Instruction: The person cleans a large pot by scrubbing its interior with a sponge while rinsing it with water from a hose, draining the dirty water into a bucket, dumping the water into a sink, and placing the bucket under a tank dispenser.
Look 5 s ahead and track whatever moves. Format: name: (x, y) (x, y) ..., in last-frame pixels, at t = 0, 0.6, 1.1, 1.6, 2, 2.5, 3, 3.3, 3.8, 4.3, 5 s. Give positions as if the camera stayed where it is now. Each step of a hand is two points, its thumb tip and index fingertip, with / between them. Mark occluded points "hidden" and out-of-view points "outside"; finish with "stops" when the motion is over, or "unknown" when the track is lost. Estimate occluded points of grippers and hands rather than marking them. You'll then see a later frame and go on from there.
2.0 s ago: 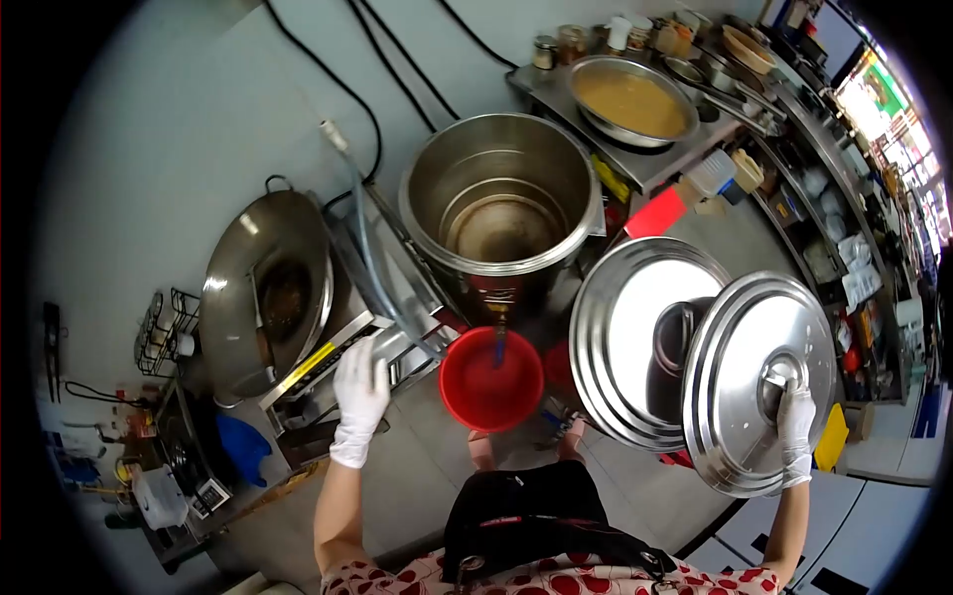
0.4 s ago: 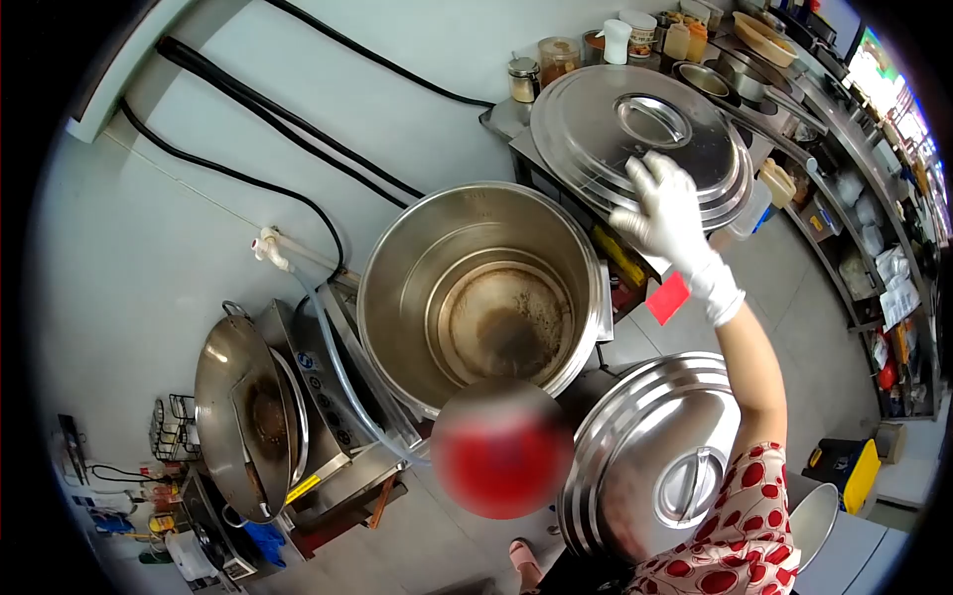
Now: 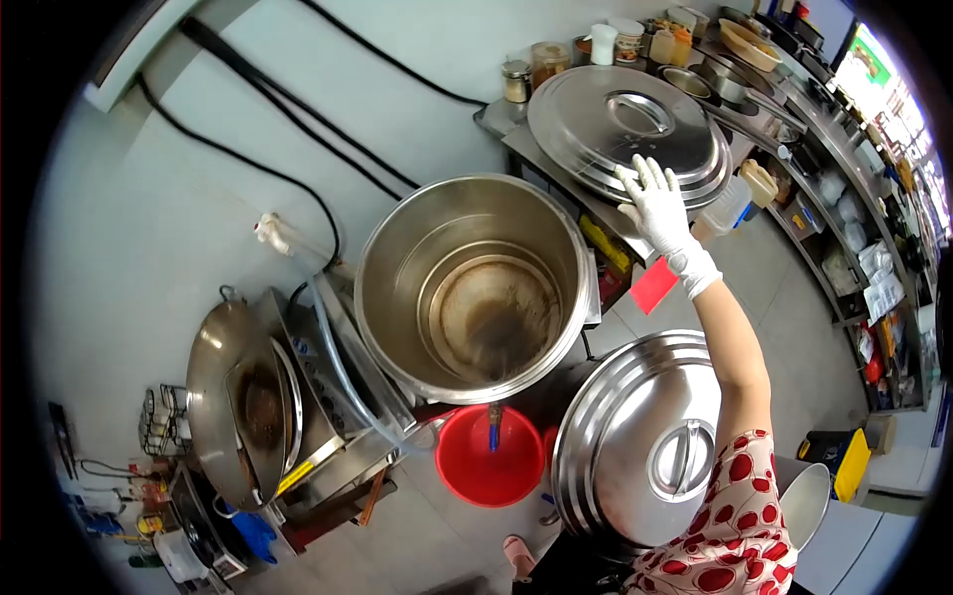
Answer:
beige scrubbing sponge: hidden hidden hidden hidden hidden (146, 537) (146, 537) (146, 537) (142, 536) (146, 579) outside

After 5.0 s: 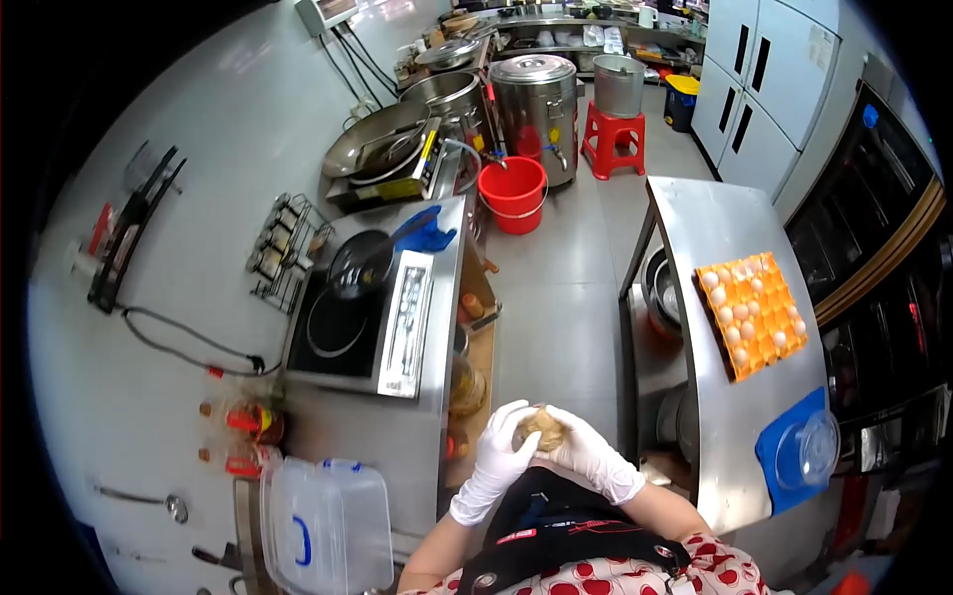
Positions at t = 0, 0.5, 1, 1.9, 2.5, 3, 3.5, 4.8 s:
beige scrubbing sponge: (539, 431) (607, 223) (564, 143) (514, 136) (480, 71) (459, 73) (443, 73) (413, 100)
gray translucent water hose: (468, 150) (468, 150) (468, 150) (462, 135) (458, 98) (441, 104) (433, 99) (430, 91)
left hand: (533, 433)/(528, 411) (540, 185)/(539, 184) (499, 155)/(497, 160) (472, 113)/(479, 114) (436, 71)/(436, 74) (366, 93)/(363, 94) (372, 87)/(364, 89) (432, 87)/(433, 90)
right hand: (554, 406)/(533, 411) (617, 205)/(604, 212) (566, 135)/(559, 140) (511, 133)/(506, 138) (473, 69)/(473, 72) (451, 71)/(450, 75) (437, 73)/(437, 75) (412, 97)/(411, 101)

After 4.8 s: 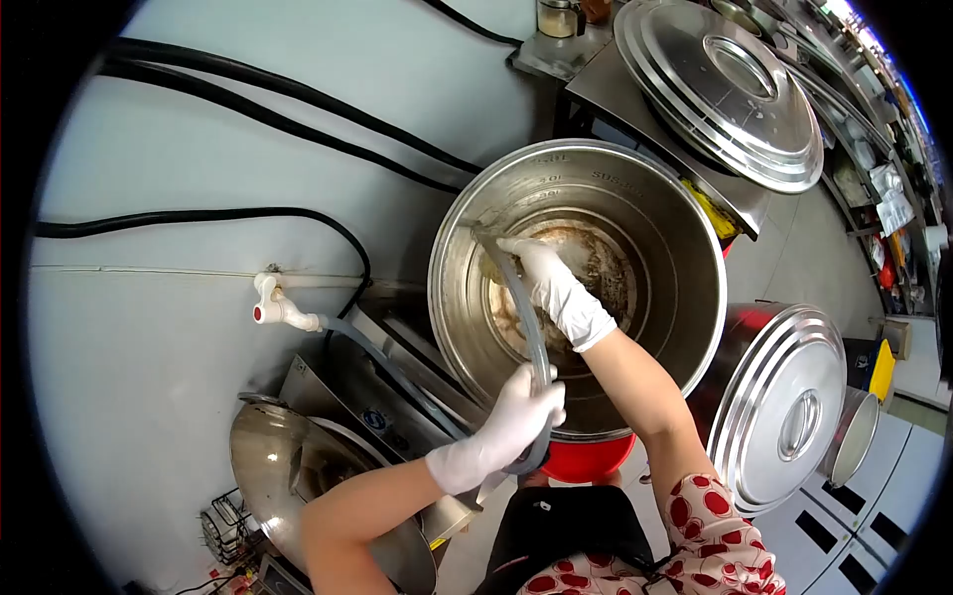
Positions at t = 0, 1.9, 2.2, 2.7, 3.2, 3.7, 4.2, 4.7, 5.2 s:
beige scrubbing sponge: (499, 263) (502, 271) (579, 210) (498, 230) (527, 192) (524, 366) (493, 273) (489, 281) (610, 375)
gray translucent water hose: (514, 458) (490, 431) (487, 426) (496, 443) (500, 491) (442, 518) (433, 519) (448, 502) (428, 526)
left hand: (557, 384)/(555, 378) (512, 342)/(503, 359) (510, 351)/(506, 361) (507, 372)/(505, 379) (512, 422)/(506, 432) (439, 372)/(431, 339) (429, 380)/(423, 346) (445, 376)/(441, 342) (485, 423)/(497, 389)
right hand: (504, 238)/(495, 247) (513, 249)/(515, 247) (558, 234)/(567, 233) (488, 237)/(489, 226) (514, 200)/(515, 201) (517, 373)/(512, 367) (477, 285)/(479, 287) (486, 300)/(480, 289) (603, 382)/(603, 378)

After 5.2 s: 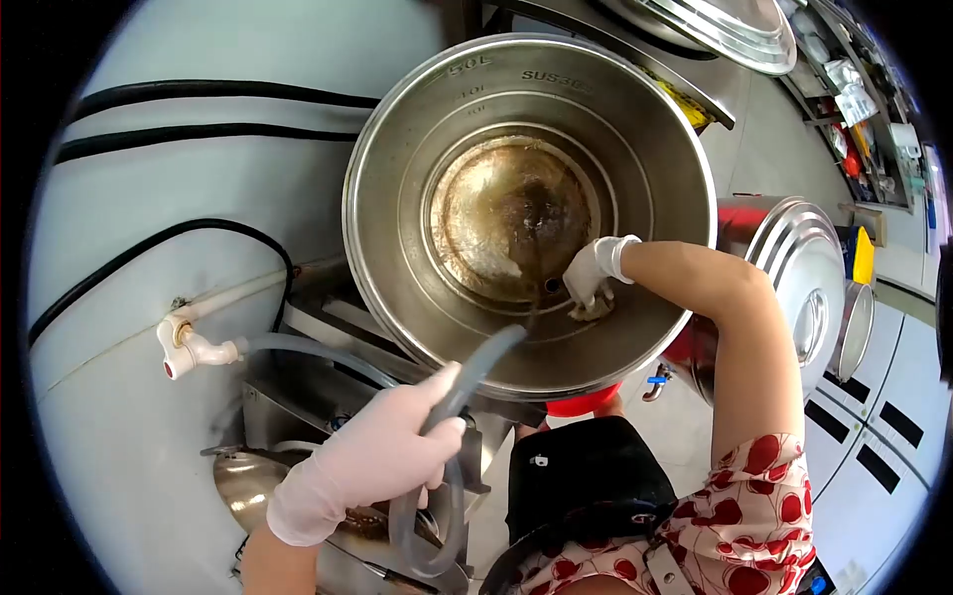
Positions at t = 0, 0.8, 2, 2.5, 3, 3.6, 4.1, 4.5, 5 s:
beige scrubbing sponge: (591, 303) (488, 294) (632, 281) (626, 141) (598, 147) (534, 128) (471, 115) (447, 125) (519, 131)
gray translucent water hose: (429, 568) (409, 564) (500, 510) (518, 435) (504, 437) (471, 401) (450, 398) (463, 402) (440, 396)
left hand: (455, 432)/(461, 374) (414, 432)/(428, 385) (589, 385)/(587, 318) (598, 295)/(587, 221) (579, 297)/(570, 222) (473, 240)/(451, 188) (455, 241)/(432, 184) (459, 251)/(436, 190) (436, 257)/(411, 203)
right hand: (585, 313)/(583, 308) (500, 302)/(502, 298) (643, 264)/(641, 259) (642, 187)/(632, 170) (607, 180)/(603, 169) (487, 133)/(488, 139) (481, 120)/(478, 115) (460, 110)/(451, 118) (507, 147)/(502, 144)

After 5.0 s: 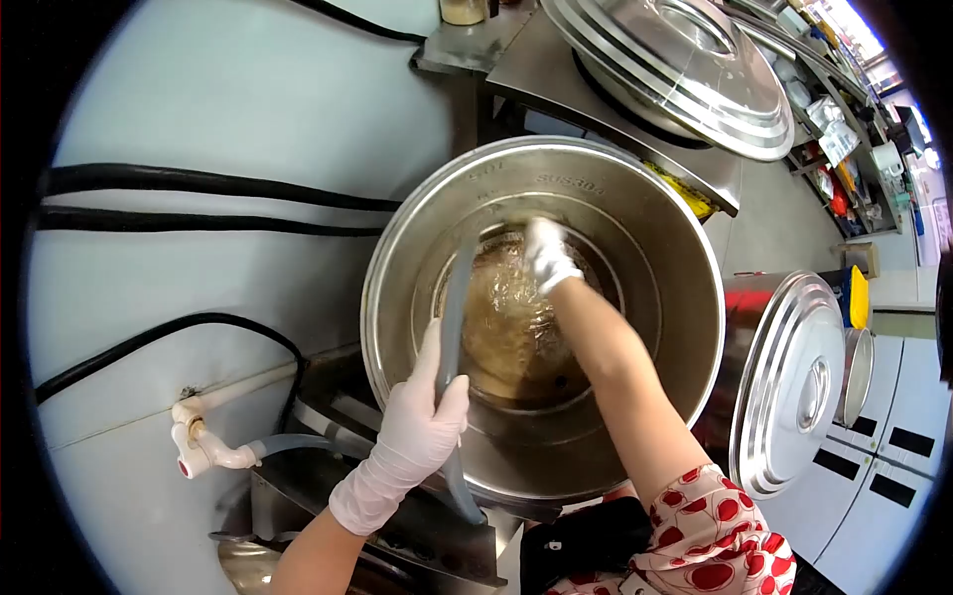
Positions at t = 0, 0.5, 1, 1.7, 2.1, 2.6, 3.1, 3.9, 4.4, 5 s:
beige scrubbing sponge: (529, 228) (477, 297) (469, 264) (492, 245) (573, 246) (589, 328) (555, 387) (519, 375) (508, 376) (574, 362)
gray translucent water hose: (472, 515) (470, 505) (471, 493) (472, 481) (453, 483) (452, 489) (451, 496) (448, 475) (447, 471) (454, 465)
left hand: (465, 385)/(436, 325) (445, 389)/(415, 337) stops
right hand: (517, 245)/(512, 241) (472, 303)/(467, 301) (480, 276)/(481, 273) (485, 267)/(486, 259) (560, 268)/(565, 263) (532, 327)/(531, 326) (563, 391)/(567, 396) (524, 340)/(528, 339) (521, 380)/(522, 378) (568, 329)/(566, 321)

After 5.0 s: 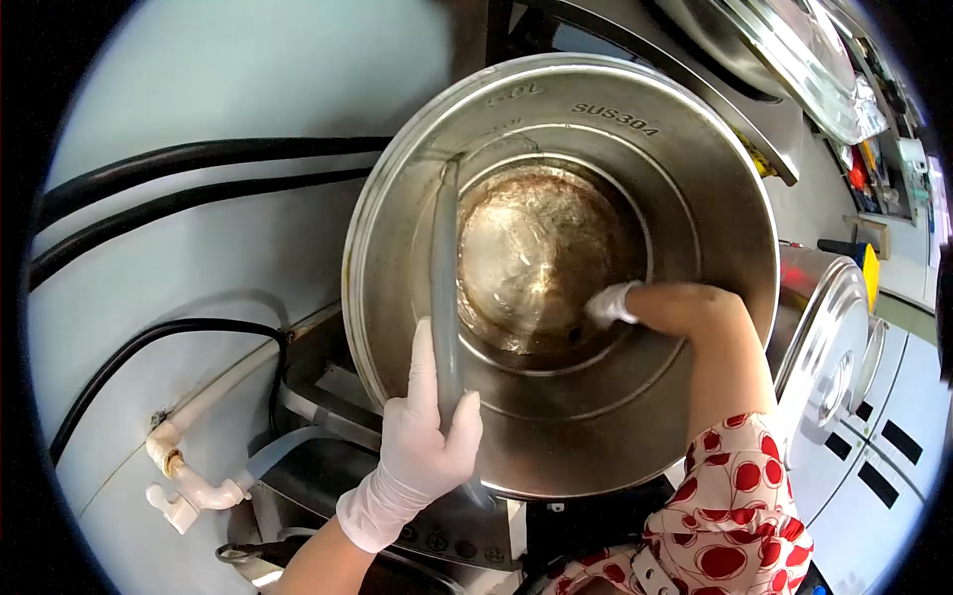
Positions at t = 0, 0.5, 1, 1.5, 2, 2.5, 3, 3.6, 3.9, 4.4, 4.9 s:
beige scrubbing sponge: (593, 315) (582, 356) (581, 356) (580, 357) (580, 358) (648, 308) (692, 376) (513, 404) (606, 288) (636, 425) (596, 398)
gray translucent water hose: (479, 497) (488, 495) (485, 500) (483, 512) (484, 523) outside outside (555, 588) (544, 557) outside (586, 549)
left hand: (465, 402)/(425, 324) (465, 395)/(424, 318) (463, 396)/(419, 323) (466, 389)/(423, 319) (469, 385)/(430, 317) (602, 502)/(609, 436) (618, 558)/(610, 532) (551, 508)/(479, 476) (616, 413)/(584, 349) (665, 517)/(656, 479) (555, 577)/(524, 547)
right hand: (587, 279)/(585, 269) (581, 364)/(571, 358) (662, 310)/(654, 307) (643, 321)/(629, 317) (594, 361)/(592, 355) (636, 303)/(651, 303) (665, 378)/(686, 381) (454, 399)/(436, 364) (612, 223)/(601, 215) (649, 383)/(633, 393) (546, 366)/(535, 382)

